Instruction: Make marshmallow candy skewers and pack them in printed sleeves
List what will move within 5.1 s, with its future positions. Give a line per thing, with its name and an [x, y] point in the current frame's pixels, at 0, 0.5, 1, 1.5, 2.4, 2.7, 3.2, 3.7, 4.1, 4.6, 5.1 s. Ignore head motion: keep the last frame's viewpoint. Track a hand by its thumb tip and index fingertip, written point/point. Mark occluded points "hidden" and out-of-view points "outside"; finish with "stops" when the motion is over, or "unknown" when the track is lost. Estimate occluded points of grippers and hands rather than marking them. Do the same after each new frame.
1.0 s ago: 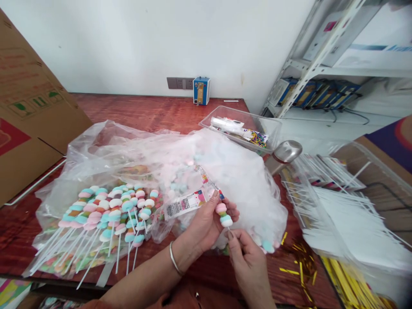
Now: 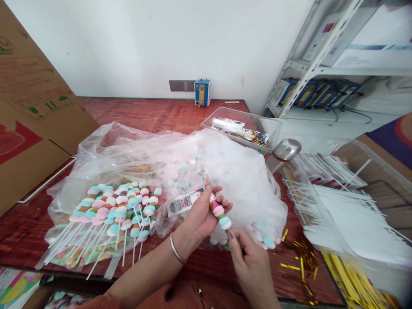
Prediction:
pastel marshmallow skewer: [220, 214] [219, 215] [219, 213] [215, 213] [224, 213] [226, 215] [226, 220] stops
clear printed candy sleeve: [210, 191] [209, 190] [205, 188] [206, 185] [209, 191] [211, 193] [214, 193] [215, 195] [217, 197] [213, 194] [213, 195]
left hand: [208, 179]/[219, 188] [208, 181]/[221, 192] [211, 181]/[211, 188] [208, 179]/[214, 189] [211, 187]/[218, 192] [218, 189]/[220, 187] [220, 192]/[227, 199] [222, 196]/[227, 201] [216, 191]/[225, 190] [217, 188]/[222, 199] [219, 193]/[229, 204]
right hand: [228, 235]/[226, 243] [231, 230]/[223, 238] [225, 233]/[221, 236] [224, 234]/[222, 244] [234, 233]/[226, 233] [237, 238]/[234, 229] [236, 239]/[230, 244] [235, 242]/[231, 237] [240, 238]/[234, 247] [235, 246]/[231, 237] [233, 243]/[229, 242]

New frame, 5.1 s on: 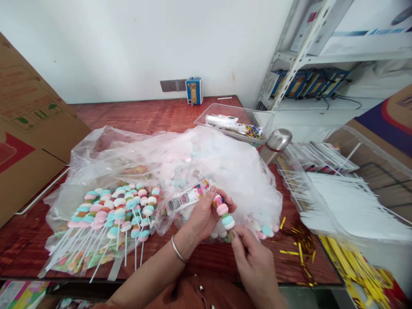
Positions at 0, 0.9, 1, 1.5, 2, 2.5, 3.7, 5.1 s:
pastel marshmallow skewer: [224, 214] [241, 193] [229, 189] [239, 183] [237, 183] [231, 191] [229, 195] [226, 192]
clear printed candy sleeve: [209, 189] [204, 194] [209, 197] [218, 199] [220, 204] [224, 212] [225, 212] [221, 209]
left hand: [214, 187]/[225, 197] [200, 180]/[205, 184] [207, 183]/[213, 187] [207, 185]/[209, 183] [213, 191]/[211, 192] [217, 191]/[218, 195] [219, 198]/[217, 206] [218, 194]/[216, 191]
right hand: [231, 234]/[228, 234] [228, 219]/[229, 215] [220, 213]/[222, 205] [229, 202]/[232, 211] [223, 210]/[227, 207] [225, 215]/[227, 215] [227, 219]/[225, 216] [227, 215]/[228, 218]

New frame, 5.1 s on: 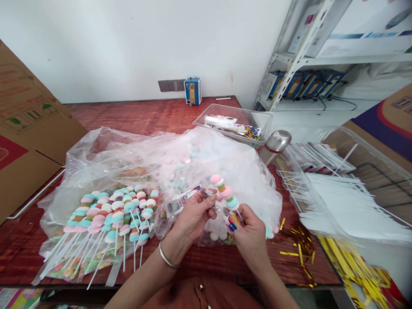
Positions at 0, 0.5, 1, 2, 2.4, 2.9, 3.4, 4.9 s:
pastel marshmallow skewer: [226, 194] [230, 186] [225, 217] [219, 212] [213, 212] [213, 208] [212, 208] [216, 207]
clear printed candy sleeve: [221, 212] [210, 201] [197, 189] [199, 191] [195, 188] [197, 190] [196, 186] [202, 187]
left hand: [219, 197]/[216, 194] [203, 185]/[207, 188] [190, 178]/[194, 180] [201, 178]/[200, 182] [201, 177]/[200, 182] [204, 177]/[202, 184] [200, 175]/[205, 183] [201, 177]/[215, 187]
right hand: [228, 217]/[229, 220] [228, 216]/[232, 211] [243, 246]/[235, 232] [235, 241]/[226, 230] [229, 241]/[220, 246] [230, 236]/[226, 232] [224, 231]/[221, 230] [226, 224]/[224, 236]

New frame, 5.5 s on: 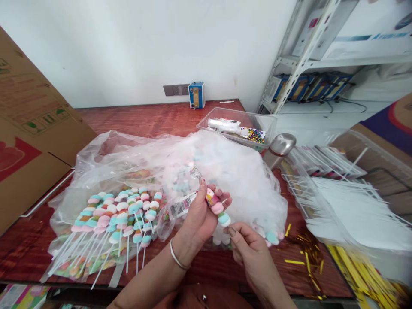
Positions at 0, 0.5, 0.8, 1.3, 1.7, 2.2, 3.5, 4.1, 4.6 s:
pastel marshmallow skewer: [219, 210] [223, 210] [223, 206] [223, 203] [218, 195] [212, 203] [216, 203] [215, 203] [216, 193]
clear printed candy sleeve: [203, 186] [210, 187] [207, 186] [213, 188] [211, 183] [203, 187] [207, 186] [208, 189] [212, 183]
left hand: [205, 179]/[214, 189] [214, 187]/[222, 196] [213, 182]/[219, 185] [220, 188]/[227, 196] [228, 194]/[230, 201] [203, 172]/[210, 171] [208, 175]/[212, 176] [200, 176]/[212, 179] [225, 192]/[230, 195]
right hand: [230, 227]/[229, 238] [232, 231]/[228, 228] [233, 227]/[229, 230] [233, 224]/[229, 229] [237, 229]/[228, 228] [230, 230]/[223, 239] [229, 227]/[224, 230] [233, 232]/[225, 229] [231, 218]/[224, 214]

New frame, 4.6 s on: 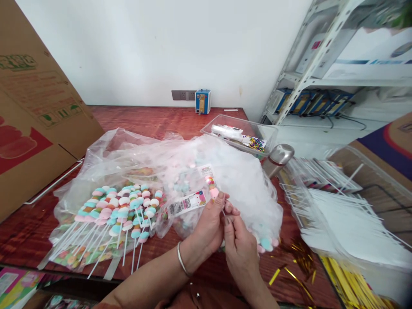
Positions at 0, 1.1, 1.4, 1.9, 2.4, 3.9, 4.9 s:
pastel marshmallow skewer: [215, 194] [217, 186] [219, 187] [221, 199] [249, 249] [262, 245] [258, 227]
clear printed candy sleeve: [212, 185] [216, 184] [218, 185] [220, 197] [250, 246] [265, 245] [259, 224]
left hand: [224, 194]/[227, 197] [232, 200]/[235, 196] [233, 208]/[241, 210] [233, 217]/[235, 214] [252, 279]/[249, 276] [241, 252]/[248, 246] [252, 246]/[247, 247]
right hand: [228, 220]/[221, 216] [229, 217]/[223, 223] [229, 217]/[223, 218] [233, 226]/[228, 226] [247, 281]/[241, 298] [248, 263]/[244, 270] [253, 246]/[254, 243]

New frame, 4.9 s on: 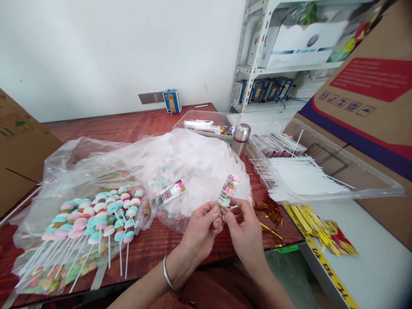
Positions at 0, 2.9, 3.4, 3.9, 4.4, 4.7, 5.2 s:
pastel marshmallow skewer: [227, 192] hidden outside hidden hidden hidden hidden
clear printed candy sleeve: [228, 190] hidden outside hidden hidden hidden hidden

